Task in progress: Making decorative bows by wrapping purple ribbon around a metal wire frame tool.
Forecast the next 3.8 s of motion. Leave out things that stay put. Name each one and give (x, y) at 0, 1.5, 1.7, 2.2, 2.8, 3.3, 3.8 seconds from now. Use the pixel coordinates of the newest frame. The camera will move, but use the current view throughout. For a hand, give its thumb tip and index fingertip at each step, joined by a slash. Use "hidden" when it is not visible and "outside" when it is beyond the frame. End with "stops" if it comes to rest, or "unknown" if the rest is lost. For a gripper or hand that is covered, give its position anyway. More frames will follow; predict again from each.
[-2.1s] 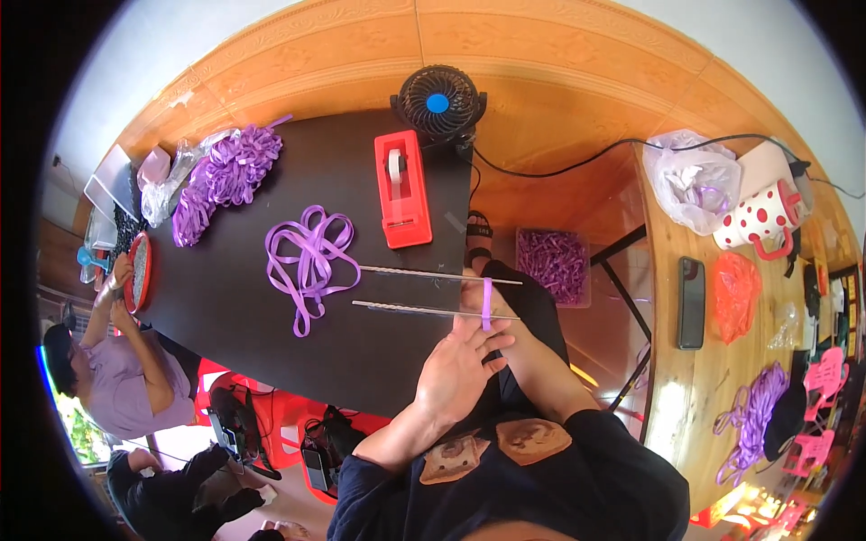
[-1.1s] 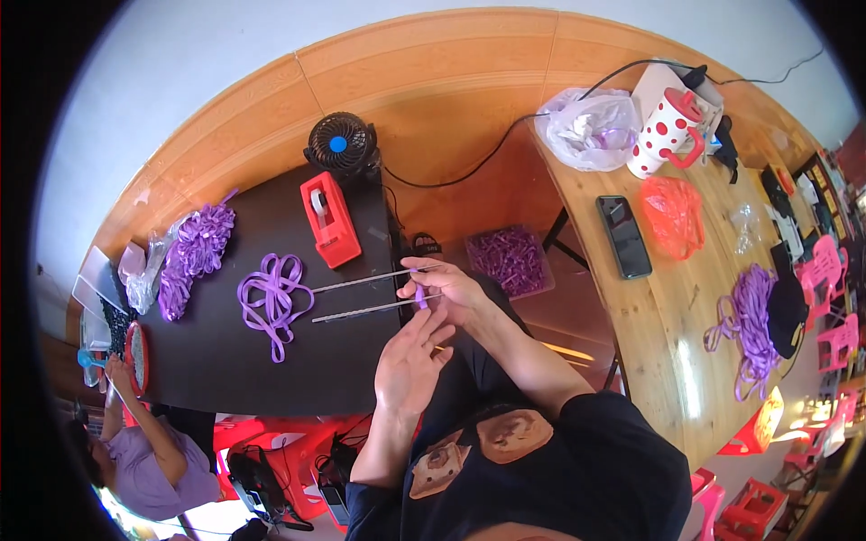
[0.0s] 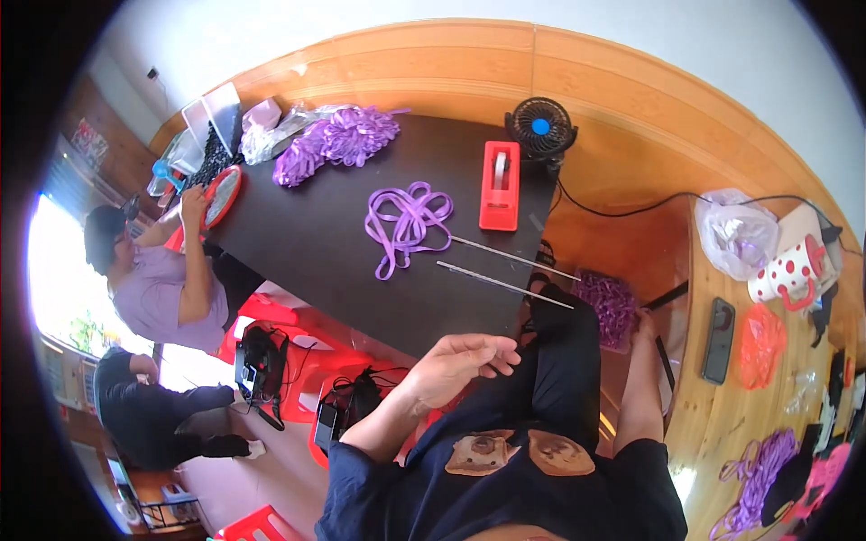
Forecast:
purple ribbon strand: hidden (519, 267) (551, 263) (598, 289) (597, 343) (586, 328) (564, 351)
loose tangle of purple ribbon: (407, 223) (441, 312) (465, 292) (456, 273) (421, 265) (414, 271) (414, 271)
left hand: (489, 349)/(512, 346) (535, 227)/(555, 213) (469, 278)/(481, 237) (450, 293)/(462, 264) (387, 259)/(392, 249) (566, 354)/(580, 347) (551, 369)/(559, 375)
right hand: (633, 307)/(639, 306) (507, 310)/(505, 269) (568, 294)/(552, 289) (617, 302)/(595, 299) (665, 323)/(648, 310) (599, 329)/(592, 309) (613, 315)/(615, 288)

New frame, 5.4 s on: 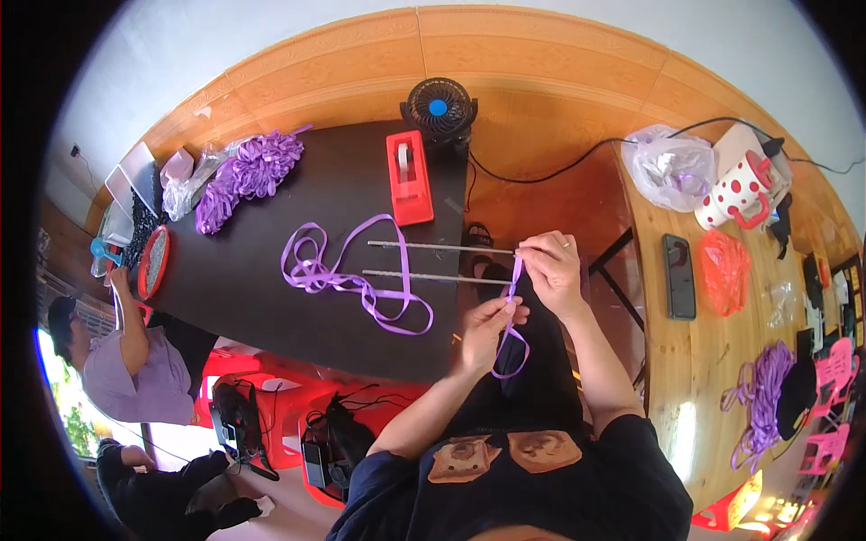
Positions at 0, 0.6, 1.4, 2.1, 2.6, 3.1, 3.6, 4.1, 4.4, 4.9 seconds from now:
purple ribbon strand: (511, 308) (491, 258) (491, 312) (484, 324) (481, 329) (480, 330) (481, 333) (481, 335) (484, 324) (492, 226)
left hand: (511, 307)/(519, 301) (492, 291)/(493, 277) (494, 357)/(501, 357) (486, 384)/(490, 380) (481, 376)/(477, 366) (480, 370)/(476, 367) (480, 376)/(475, 373) (478, 380)/(472, 375) (463, 370)/(481, 363) (502, 307)/(505, 293)
right hand: (528, 258)/(524, 253) (499, 241)/(493, 235) (473, 292)/(471, 290) (477, 380)/(479, 386) (478, 417)/(479, 415) (477, 421)/(481, 417) (492, 329)/(484, 317) (488, 352)/(484, 339) (488, 325)/(487, 313) (485, 198)/(486, 208)

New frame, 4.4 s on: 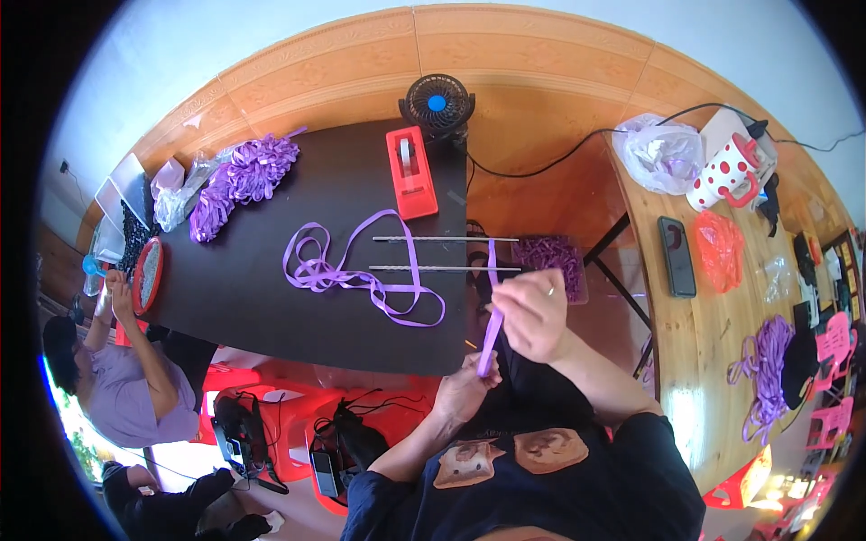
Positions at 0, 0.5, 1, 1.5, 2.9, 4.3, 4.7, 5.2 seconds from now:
purple ribbon strand: (494, 314) (494, 219) (497, 225) (508, 290) (509, 244) (505, 287) (501, 291) (500, 295)
left hand: (475, 363)/(491, 356) (508, 298)/(508, 285) (500, 289)/(505, 276) (479, 292)/(505, 290) (490, 289)/(502, 281) (498, 310)/(508, 307) (499, 327)/(503, 324) (491, 339)/(499, 334)
right hand: (500, 313)/(501, 300) (487, 190)/(488, 200) (492, 193)/(491, 199) (511, 335)/(511, 327) (513, 213)/(509, 216) (513, 285)/(499, 284) (495, 279)/(486, 277) (503, 277)/(494, 274)

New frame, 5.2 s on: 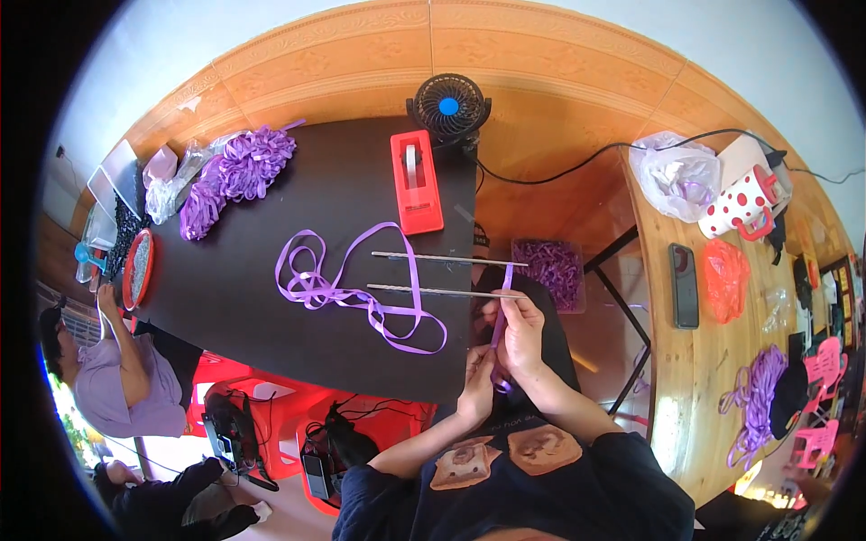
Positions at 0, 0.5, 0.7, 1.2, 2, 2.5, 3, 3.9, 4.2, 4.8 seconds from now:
purple ribbon strand: (502, 314) (512, 296) (514, 309) (505, 310) (501, 285) (496, 279) (494, 284) (493, 303) (496, 322) (491, 332)
left hand: (489, 356)/(497, 351) (513, 299)/(512, 282) (517, 284)/(520, 272) (498, 289)/(503, 278) (496, 297)/(506, 298) (493, 294)/(494, 286) (493, 296)/(494, 291) (497, 297)/(491, 289) (499, 294)/(497, 292) (492, 291)/(491, 288)
right hand: (507, 297)/(498, 293) (517, 331)/(507, 333) (516, 331)/(507, 335) (509, 339)/(500, 345) (510, 282)/(500, 278) (497, 280)/(490, 280) (487, 266)/(486, 264) (487, 346)/(486, 344) (490, 370)/(490, 369) (489, 413)/(488, 408)

